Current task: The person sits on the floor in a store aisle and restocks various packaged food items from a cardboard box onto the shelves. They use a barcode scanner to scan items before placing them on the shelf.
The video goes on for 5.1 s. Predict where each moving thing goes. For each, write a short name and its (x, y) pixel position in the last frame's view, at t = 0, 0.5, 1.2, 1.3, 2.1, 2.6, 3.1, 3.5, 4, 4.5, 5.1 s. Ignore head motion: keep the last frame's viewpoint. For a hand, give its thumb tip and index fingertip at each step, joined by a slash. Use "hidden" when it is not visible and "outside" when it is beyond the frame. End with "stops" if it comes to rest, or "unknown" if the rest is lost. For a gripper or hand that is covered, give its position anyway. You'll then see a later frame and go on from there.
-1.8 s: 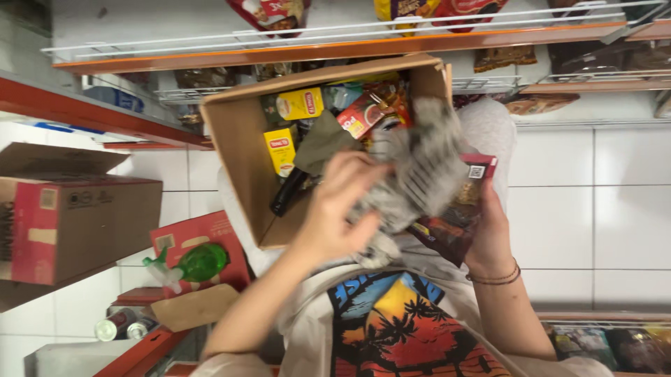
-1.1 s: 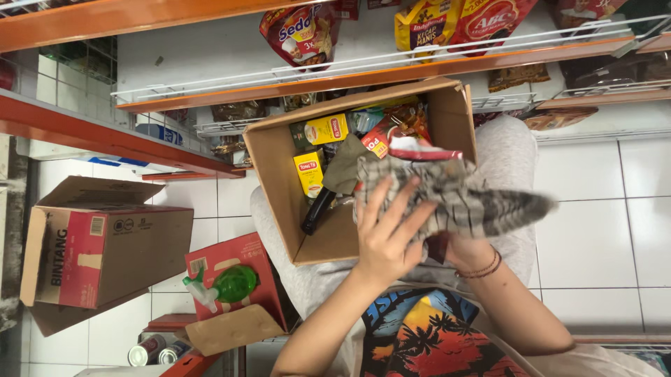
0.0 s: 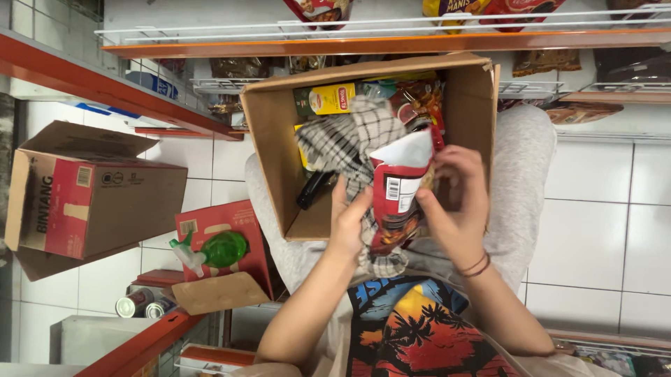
checkered cloth: (348, 147) (441, 224) (425, 212) (424, 202) (363, 176) stops
dark red Sedaap pouch: (401, 194) (424, 162) (489, 162) (510, 164) (413, 194) (419, 200) (453, 188) (466, 186) (472, 179) (495, 172) (477, 199)
black barcode scanner: (313, 188) (313, 188) (313, 188) (313, 188) (313, 188) (313, 188) (313, 188) (317, 183) (321, 177) (415, 248) (372, 198)
left hand: (367, 190)/(368, 167) (419, 253)/(433, 245) (390, 228)/(402, 213) (395, 219)/(402, 202) (422, 229)/(409, 205) (381, 216)/(378, 198) (358, 177)/(357, 159) (333, 185)/(321, 166) (343, 201)/(324, 181) (413, 275)/(409, 228) (387, 237)/(390, 166)
right hand: (414, 190)/(444, 152) (442, 200)/(428, 173) (557, 166)/(524, 130) (576, 171)/(542, 127) (400, 235)/(418, 175) (474, 203)/(481, 153) (476, 204)/(472, 183) (487, 203)/(481, 178) (497, 196)/(491, 168) (523, 191)/(516, 159) (502, 230)/(491, 204)

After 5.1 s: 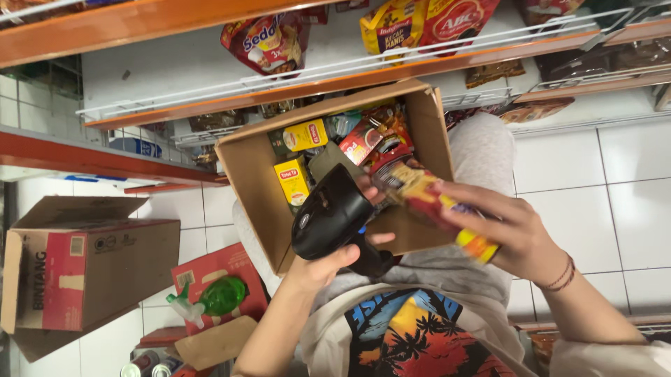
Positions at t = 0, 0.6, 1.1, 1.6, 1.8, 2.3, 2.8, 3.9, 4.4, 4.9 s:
dark red Sedaap pouch: (432, 204) (432, 221) (424, 206) (526, 99) (561, 55) (528, 10) (516, 11) (492, 21) stops
black barcode scanner: (335, 218) (330, 238) (335, 227) (405, 193) (399, 193) (478, 127) (474, 71) (312, 214) (298, 223) (282, 229)
left hand: (358, 251)/(354, 186) (324, 249)/(347, 199) (316, 238)/(351, 198) (424, 229)/(414, 170) (419, 230)/(412, 183) (488, 178)/(489, 152) (488, 114)/(491, 76) (341, 237)/(337, 215) (330, 244)/(324, 232) (316, 247)/(311, 235)
right hand: (462, 229)/(444, 207) (536, 195)/(548, 188) (491, 242)/(489, 193) (591, 95)/(593, 72) (616, 22)/(614, 13) outside (538, 2)/outside (366, 173)/(360, 149) (392, 169)/(391, 160) (390, 164)/(390, 167)

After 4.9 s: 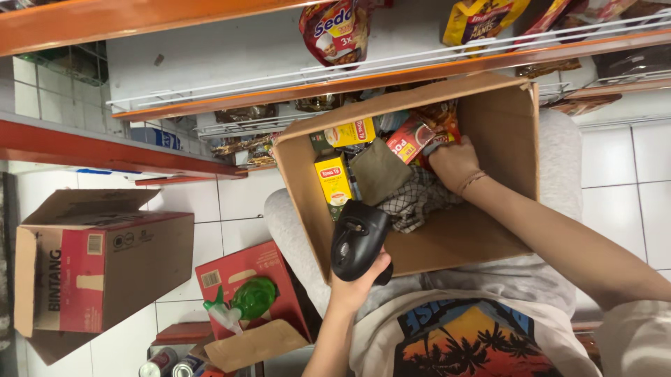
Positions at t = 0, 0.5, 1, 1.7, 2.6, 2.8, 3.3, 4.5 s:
black barcode scanner: (360, 241) (375, 240) (448, 230) (503, 246) (613, 310) (606, 311) (493, 290) (434, 30)
bright red ABC sauce pouch: (435, 145) (467, 181) (484, 194) (487, 238) (520, 209) (516, 204) (469, 215) (448, 17)
left hand: (388, 258)/(380, 244) (394, 259)/(385, 237) (434, 232)/(440, 204) (427, 289)/(428, 219) (527, 337)/(522, 298) (526, 338)/(523, 297) (462, 312)/(453, 276) (405, 109)/(392, 74)
right hand: (444, 163)/(443, 165) (490, 167)/(487, 158) (545, 202)/(543, 199) (494, 215)/(466, 196) (553, 230)/(576, 202) (552, 232)/(574, 204) (501, 288)/(483, 289) (488, 26)/(476, 11)

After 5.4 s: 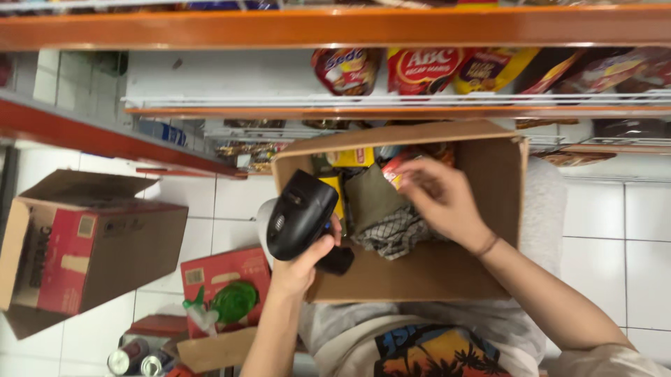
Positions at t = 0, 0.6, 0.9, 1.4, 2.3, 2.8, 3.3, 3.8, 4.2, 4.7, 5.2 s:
black barcode scanner: (303, 217) (308, 280) (322, 290) (320, 275) (350, 247) stops
yellow and green Tong Tji tea box: (332, 194) (332, 194) (332, 194) (357, 209) (486, 285) (525, 272) (480, 222) (511, 234) (445, 280) (473, 231) (439, 273)
olive green cloth: (372, 197) (372, 197) (372, 197) hidden hidden (407, 239) (478, 256) (423, 281) (424, 262) (439, 280) (394, 252)
left hand: (336, 241)/(329, 207) (336, 300)/(331, 283) (350, 311)/(343, 291) (345, 298)/(338, 282) (440, 284)/(452, 250) (401, 238)/(403, 207) (491, 286)/(501, 240) (411, 289)/(390, 254) (425, 290)/(402, 231) (454, 317)/(453, 284) (387, 298)/(379, 218)
right hand: (404, 182)/(398, 171) (328, 202)/(327, 172) (335, 205)/(331, 181) (362, 230)/(357, 175) (548, 306)/(517, 208) (598, 284)/(539, 192) (479, 244)/(463, 196) (572, 220)/(510, 180) (463, 247)/(450, 218) (500, 250)/(482, 202) (445, 246)/(423, 245)

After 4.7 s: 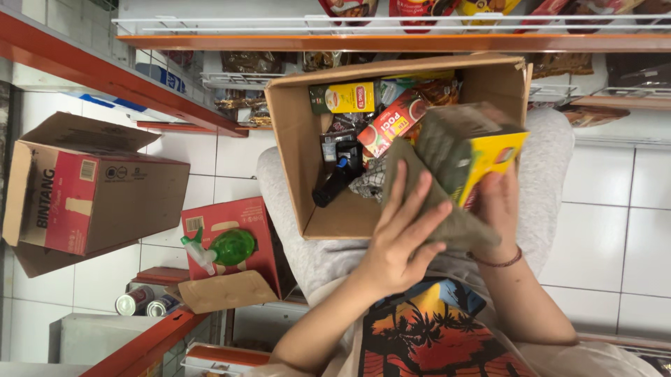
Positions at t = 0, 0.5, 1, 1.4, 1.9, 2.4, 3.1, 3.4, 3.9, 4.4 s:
checkered cloth: (369, 181) (369, 181) (369, 181) (369, 181) (369, 181) (471, 201) (455, 183) (438, 227) (396, 193) (350, 174)
yellow and green Tong Tji tea box: (472, 157) (435, 213) (503, 167) (632, 166) (590, 197) (542, 200) (481, 180) (499, 158) (450, 232) (454, 227)
olive green cloth: (432, 206) (387, 177) (467, 230) (424, 207) (373, 131) stops
left hand: (444, 243)/(445, 205) (375, 211)/(373, 140) (468, 266)/(494, 216) (428, 196)/(434, 168) (400, 178)/(420, 156) (441, 234)/(450, 211) (465, 226)/(444, 174) (446, 287)/(442, 241) (396, 251)/(383, 191) (356, 196)/(345, 159)
right hand: (498, 173)/(484, 128) (444, 185)/(422, 186) (559, 179)/(506, 149) outside outside/(629, 162) (595, 190)/(571, 142) (487, 202)/(468, 137) (572, 152)/(518, 101) (439, 225)/(421, 187) (507, 185)/(432, 180)

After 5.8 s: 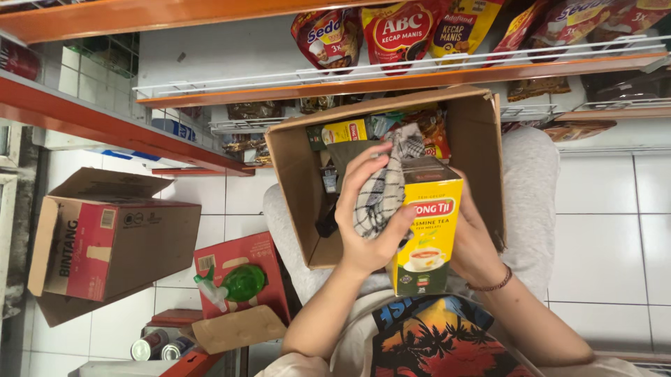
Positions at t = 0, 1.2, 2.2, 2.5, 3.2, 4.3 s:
checkered cloth: (383, 188) (397, 209) stops
black barcode scanner: (327, 222) (327, 222) (383, 195) (424, 284) (418, 315) (299, 271)
yellow and green Tong Tji tea box: (428, 230) (523, 181) (501, 183) (489, 168) (460, 202) (363, 168)
left hand: (411, 209)/(385, 161) (380, 220)/(365, 208) (376, 245)/(371, 215) (426, 335)/(412, 262) (400, 343)/(397, 293) (343, 284)/(291, 213)
right hand: (442, 201)/(430, 181) (584, 174)/(526, 142) (544, 172)/(500, 157) (532, 162)/(487, 150) (495, 176)/(460, 177) (369, 210)/(402, 121)

